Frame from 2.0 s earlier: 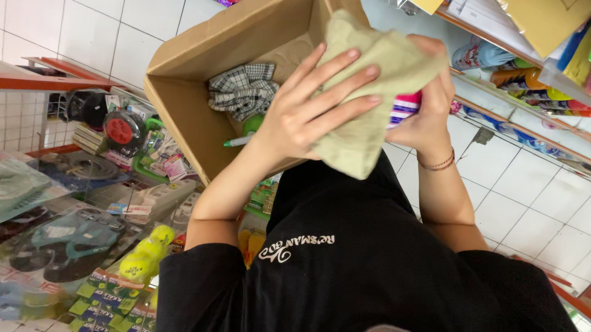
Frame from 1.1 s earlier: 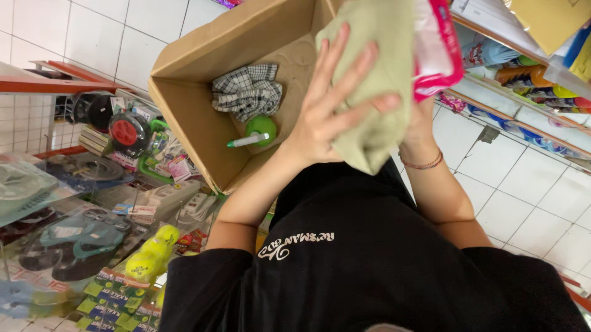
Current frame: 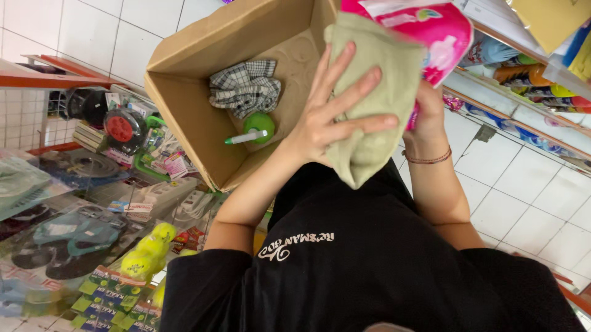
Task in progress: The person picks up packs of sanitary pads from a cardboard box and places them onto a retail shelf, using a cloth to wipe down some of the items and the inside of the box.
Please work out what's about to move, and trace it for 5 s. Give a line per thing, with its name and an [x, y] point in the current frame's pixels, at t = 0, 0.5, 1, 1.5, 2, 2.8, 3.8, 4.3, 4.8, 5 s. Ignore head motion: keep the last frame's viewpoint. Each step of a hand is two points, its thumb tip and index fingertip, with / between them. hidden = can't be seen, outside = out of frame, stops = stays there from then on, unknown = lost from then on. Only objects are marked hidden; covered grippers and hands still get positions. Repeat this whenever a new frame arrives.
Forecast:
pink sanitary pad pack: [434, 41] [371, 97] [391, 92] [380, 36] [421, 30] [369, 51] [366, 58] [390, 31] [364, 66] [360, 77]
pale green cloth: [374, 97] [294, 63] [339, 76] [347, 111] [309, 70] [286, 86] stops
black-and-white checkered cloth: [245, 88] [245, 88] [245, 88] [245, 88] [245, 88] [267, 73] [277, 43] [315, 61] [279, 47] [284, 47]
left hand: [368, 138]/[384, 102] [328, 98]/[359, 70] [373, 126]/[377, 73] [344, 121]/[357, 109] [326, 96]/[318, 71] [269, 79]/[255, 56] [321, 75]/[320, 55] [329, 104]/[324, 64] [313, 91]/[329, 74] [311, 84]/[327, 71]
right hand: [409, 77]/[396, 49] [404, 84]/[385, 56] [394, 56]/[366, 40] [414, 54]/[380, 48] [470, 26]/outside [400, 43]/[377, 29] [396, 44]/[363, 34] [353, 66]/[358, 28] [403, 49]/[359, 34] [387, 44]/[368, 27]

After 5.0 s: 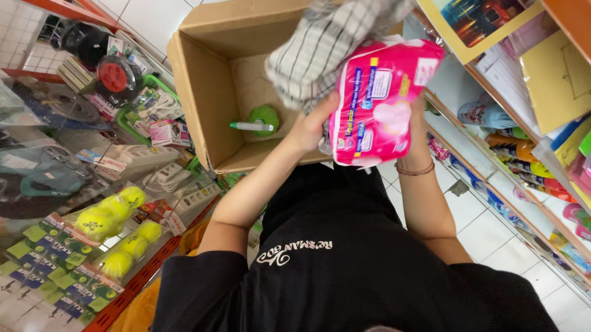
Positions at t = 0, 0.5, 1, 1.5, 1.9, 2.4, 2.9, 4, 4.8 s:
pink sanitary pad pack: [380, 101] [425, 91] [397, 97] [477, 45] [358, 104] [394, 83] [403, 83] outside outside
black-and-white checkered cloth: [323, 51] [358, 101] [321, 59] [393, 78] [310, 37] [312, 91] [322, 79] hidden hidden
left hand: [334, 94]/[351, 87] [357, 132]/[362, 106] [349, 111]/[357, 89] [375, 150]/[353, 71] [308, 54]/[314, 45] [327, 70]/[313, 48] [401, 100]/[397, 44] outside outside
right hand: [416, 80]/[401, 59] [390, 129]/[411, 71] [429, 102]/[428, 70] [449, 67]/[438, 43] [365, 117]/[371, 79] [401, 85]/[411, 66] [475, 143]/[510, 94] [584, 326]/outside outside

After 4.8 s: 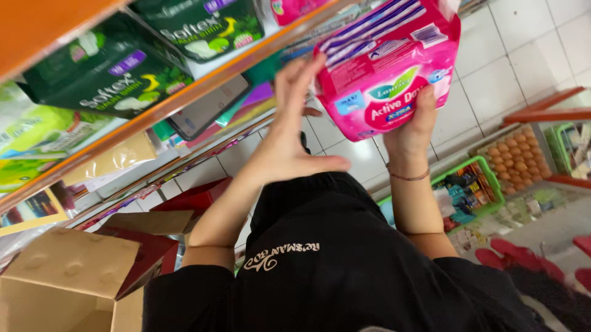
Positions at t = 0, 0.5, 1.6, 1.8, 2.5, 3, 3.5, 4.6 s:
pink sanitary pad pack: [388, 69] outside outside outside outside outside outside outside
left hand: [344, 158]/[315, 60] [320, 52]/[287, 15] outside outside outside outside outside outside
right hand: [423, 89]/[409, 54] [371, 24]/outside outside outside outside outside outside outside

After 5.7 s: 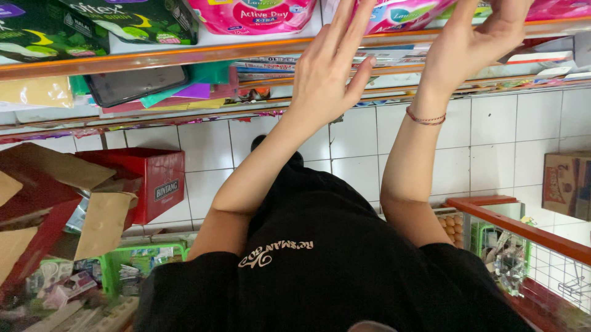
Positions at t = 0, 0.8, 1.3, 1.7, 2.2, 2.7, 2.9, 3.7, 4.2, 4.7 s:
pink sanitary pad pack: [397, 14] [379, 15] hidden hidden hidden hidden hidden hidden hidden hidden
black-and-white checkered cloth: hidden hidden hidden hidden [6, 227] [6, 227] [6, 227] [60, 215] [45, 214] outside
green spray bottle: hidden hidden hidden hidden [19, 245] [19, 245] [19, 245] outside outside outside
open brown cardboard box: [11, 235] [11, 235] [11, 235] [11, 235] outside outside outside [30, 217] stops
left hand: [364, 62]/[364, 9] [318, 103]/[315, 68] [132, 200]/[95, 190] outside outside/[5, 268] outside outside outside outside outside
right hand: outside [400, 53]/[409, 50] [138, 170]/[135, 167] [8, 229]/[0, 230] outside outside outside [69, 215]/[48, 182] [29, 209]/[45, 201] outside

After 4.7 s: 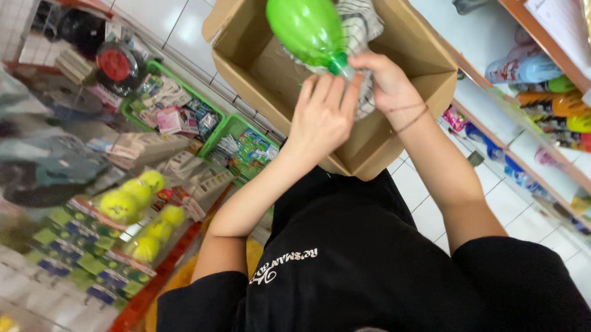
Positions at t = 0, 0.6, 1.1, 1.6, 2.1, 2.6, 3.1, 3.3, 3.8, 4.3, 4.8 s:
pale green cloth: [349, 115] [349, 115] [349, 115] [349, 115] [349, 115] [349, 115] [349, 115] [349, 115] [439, 127] [466, 169] [394, 80]
black-and-white checkered cloth: [360, 41] [418, 65] [444, 67] [364, 22] [336, 37] [347, 54] hidden hidden hidden hidden hidden
green spray bottle: [312, 32] [375, 54] [402, 45] [331, 42] [315, 64] hidden hidden hidden hidden hidden hidden
open brown cardboard box: [332, 78] [340, 91] [317, 105] [245, 87] [235, 67] [230, 48] [297, 69] [306, 88] [370, 106] [400, 128] [444, 167]
left hand: [354, 104]/[356, 72] [317, 131]/[290, 135] [263, 154]/[266, 160] [174, 106]/[171, 116] [152, 73]/[152, 74] [225, 93]/[224, 88] [354, 64]/[343, 46] [361, 85]/[362, 53] [401, 122]/[399, 100] [435, 149]/[434, 146] [347, 57]/[352, 47]
right hand: [350, 57]/[338, 45] [411, 94]/[392, 52] [441, 87]/[412, 41] [352, 75]/[347, 34] [323, 54]/[360, 21] [300, 66]/[305, 51] [392, 130]/[396, 110] [418, 161]/[430, 138] [464, 202]/[484, 179] [481, 210]/[495, 193] [494, 242]/[503, 229]

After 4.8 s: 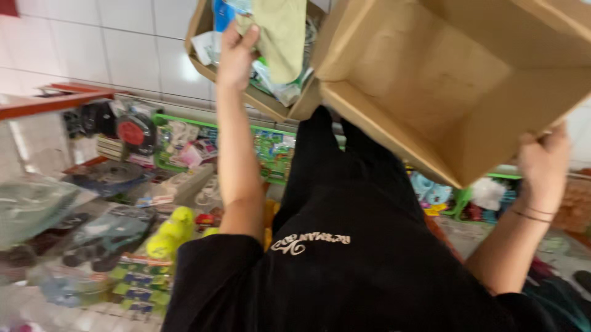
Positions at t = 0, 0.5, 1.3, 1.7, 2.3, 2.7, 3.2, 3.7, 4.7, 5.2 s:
pale green cloth: [279, 35] [300, 19] [450, 51] hidden hidden hidden hidden hidden hidden hidden
open brown cardboard box: [448, 74] [470, 96] outside outside outside outside outside outside outside outside
left hand: [255, 29]/[256, 15] [333, 34]/[322, 17] outside outside outside outside outside outside outside outside
right hand: [525, 137]/[530, 117] [531, 147]/[547, 132] outside outside outside outside outside outside outside outside

